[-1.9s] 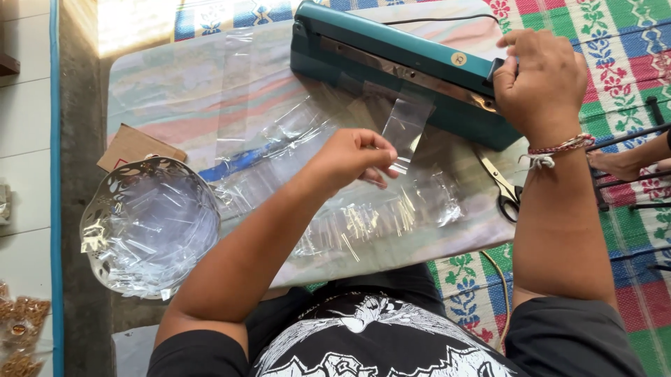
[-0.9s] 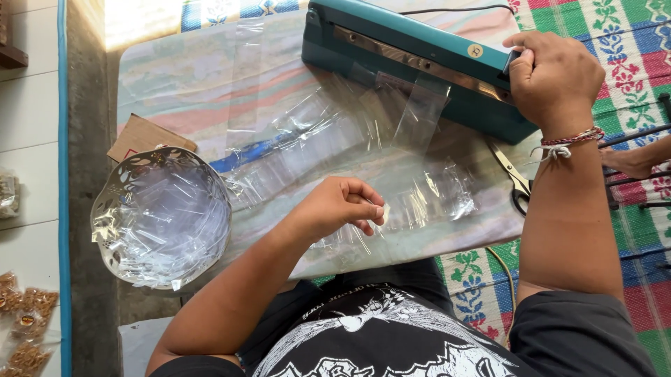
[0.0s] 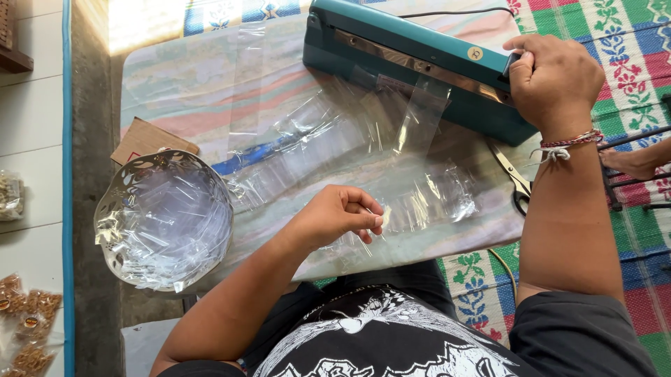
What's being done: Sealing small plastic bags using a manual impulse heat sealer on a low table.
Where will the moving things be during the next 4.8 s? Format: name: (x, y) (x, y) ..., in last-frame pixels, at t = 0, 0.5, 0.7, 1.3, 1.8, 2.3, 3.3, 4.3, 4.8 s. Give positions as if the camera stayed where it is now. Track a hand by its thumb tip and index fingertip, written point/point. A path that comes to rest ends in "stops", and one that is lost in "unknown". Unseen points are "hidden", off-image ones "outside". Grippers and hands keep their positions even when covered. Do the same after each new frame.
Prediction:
teal impulse heat sealer: (417, 59) (418, 59) (418, 57) (434, 55) (434, 55) (434, 55) (434, 55) (417, 59) (423, 61)
small clear plastic bag: (424, 115) (424, 115) (424, 115) (424, 115) (433, 178) (440, 121) (441, 93) (426, 120) (417, 127)
left hand: (382, 223)/(379, 218) (383, 224)/(381, 218) (384, 223)/(382, 218) (388, 225)/(391, 215) (412, 210)/(413, 209) (422, 100)/(427, 87) (425, 106)/(428, 113) (422, 144)/(418, 142) (394, 209)/(393, 201)
right hand: (526, 57)/(509, 46) (527, 56)/(511, 44) (529, 48)/(519, 38) (454, 121)/(462, 85) (437, 137)/(428, 139) (403, 189)/(387, 185) (443, 127)/(439, 129) (522, 47)/(519, 74) (526, 47)/(515, 50)

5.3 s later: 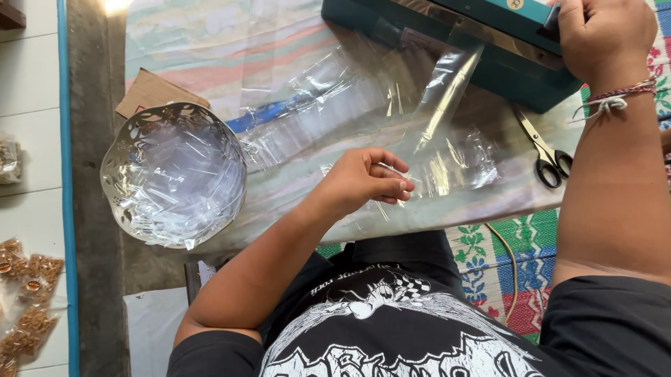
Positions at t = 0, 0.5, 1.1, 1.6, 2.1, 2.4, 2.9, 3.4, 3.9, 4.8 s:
teal impulse heat sealer: (451, 25) (449, 22) (448, 15) (453, 13) (462, 10) stops
small clear plastic bag: (447, 89) (447, 89) (447, 89) (447, 89) (477, 57) (467, 147) (416, 164) (400, 173) hidden hidden
left hand: (408, 186)/(406, 174) (406, 188)/(406, 175) (407, 173)/(409, 175) (412, 176)/(414, 178) (424, 176)/(429, 178) (441, 196)/(444, 197) (349, 177)/(342, 184) (329, 176)/(322, 185) (335, 182)/(317, 163) (330, 141)/(314, 130)
right hand: outside/(579, 28) outside/(558, 5) outside/(560, 5) (587, 10)/outside (468, 75)/(464, 50) (463, 101)/(480, 87) (469, 139)/(478, 131) (453, 150)/(457, 138) (409, 105)/(424, 72) (335, 91)/(336, 70)

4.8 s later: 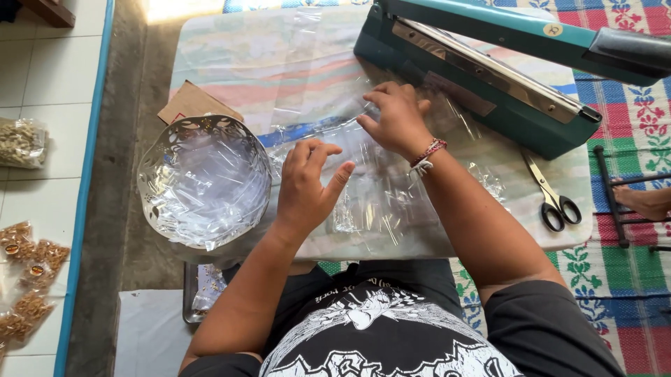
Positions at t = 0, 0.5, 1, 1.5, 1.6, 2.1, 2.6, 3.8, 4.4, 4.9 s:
teal impulse heat sealer: (480, 63) (480, 63) (480, 63) (480, 63) (480, 63) (480, 63) (480, 63) (495, 56) (478, 61) (474, 62)
small clear plastic bag: (351, 128) (351, 125) (365, 133) (404, 145) (408, 145) (419, 170) (501, 114) (510, 84) (501, 88) (494, 93)
left hand: (354, 165)/(339, 154) (346, 142)/(338, 137) (345, 117)/(349, 115) (380, 135)/(375, 107) (381, 136)/(380, 102) (417, 113)/(424, 95) (469, 125)/(471, 61) (491, 79)/(486, 98) (488, 80)/(487, 96) (483, 101)/(479, 114)
right hand: (359, 119)/(362, 101) (362, 98)/(368, 92) (359, 153)/(346, 159) (410, 165)/(404, 160) (417, 167)/(407, 159) (412, 207)/(400, 204) (490, 148)/(500, 125) (611, 66)/(638, 39) (586, 87)/(598, 64) (566, 96)/(596, 74)

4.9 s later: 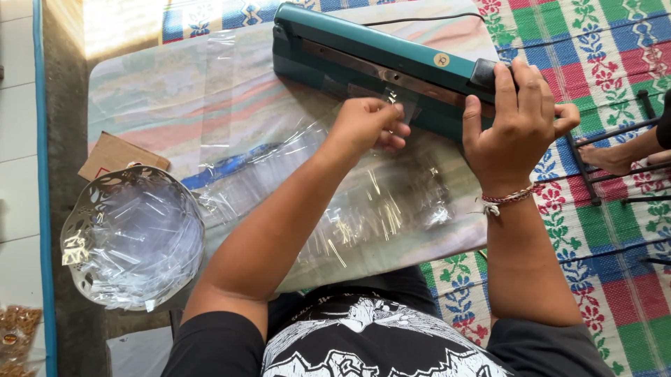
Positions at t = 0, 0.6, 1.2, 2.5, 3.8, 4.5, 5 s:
teal impulse heat sealer: (388, 66) (388, 68) (390, 67) (401, 64) (401, 64) (402, 60) (391, 67)
small clear plastic bag: (396, 105) (390, 127) (390, 127) (390, 127) (407, 120) (405, 111) (398, 121)
left hand: (401, 106)/(402, 118) (358, 196)/(358, 202) (341, 222)/(342, 231) (344, 221)/(356, 232) (399, 101)/(408, 89) (395, 89)/(408, 85) (393, 91)/(406, 84)
right hand: (473, 95)/(497, 68) (472, 119)/(497, 70) (482, 116)/(498, 70) (429, 137)/(453, 103) (387, 167)/(376, 170) (497, 92)/(523, 48) (488, 114)/(506, 74)

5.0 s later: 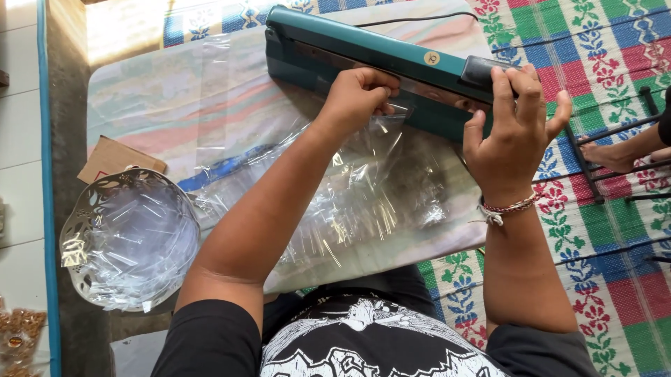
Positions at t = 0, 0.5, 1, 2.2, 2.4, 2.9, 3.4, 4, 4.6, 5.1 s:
small clear plastic bag: (388, 120) (379, 126) (346, 140) (346, 140) (346, 140) (346, 140) (346, 140) (392, 147) (331, 211) (332, 208)
left hand: (385, 91)/(399, 84) (390, 142)/(372, 113) (335, 194)/(339, 184) (300, 192)/(316, 201) (297, 204)/(320, 205) (308, 217)/(332, 210) (331, 222)/(353, 218) (329, 229)/(351, 226) (344, 215)/(351, 220) (270, 237)/(280, 248)
right hand: (479, 112)/(495, 72) (484, 112)/(497, 67) (471, 124)/(496, 70) (486, 108)/(500, 71) (483, 110)/(499, 72) (485, 116)/(502, 65) (410, 140)/(421, 96) (422, 160)/(410, 134) (352, 260)/(329, 248) (412, 171)/(412, 147)

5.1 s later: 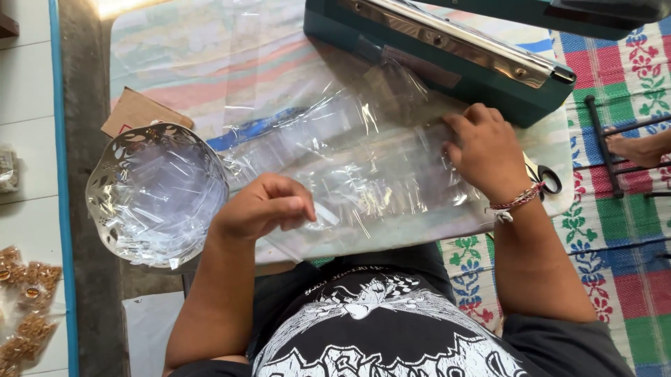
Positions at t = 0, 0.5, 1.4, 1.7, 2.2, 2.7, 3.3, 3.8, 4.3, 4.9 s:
small clear plastic bag: hidden hidden (330, 182) (326, 174) (342, 157) (511, 112) (450, 151) (478, 114) (501, 71) (464, 75)
left hand: (304, 201)/(313, 213) (340, 184)/(329, 192) (289, 145)/(293, 165) (291, 160)/(291, 177) (304, 153)/(309, 163) (405, 157)/(405, 159) (467, 169)/(481, 92) (474, 137)/(467, 130) (476, 76)/(474, 90) (461, 54)/(463, 65)
right hand: (446, 146)/(448, 121) (465, 129)/(471, 136) (368, 177)/(372, 168) (357, 178)/(357, 174) (375, 165)/(373, 148) (561, 93)/(566, 90) (460, 165)/(452, 156) (491, 102)/(501, 84) (529, 54)/(551, 53) (567, 35)/outside

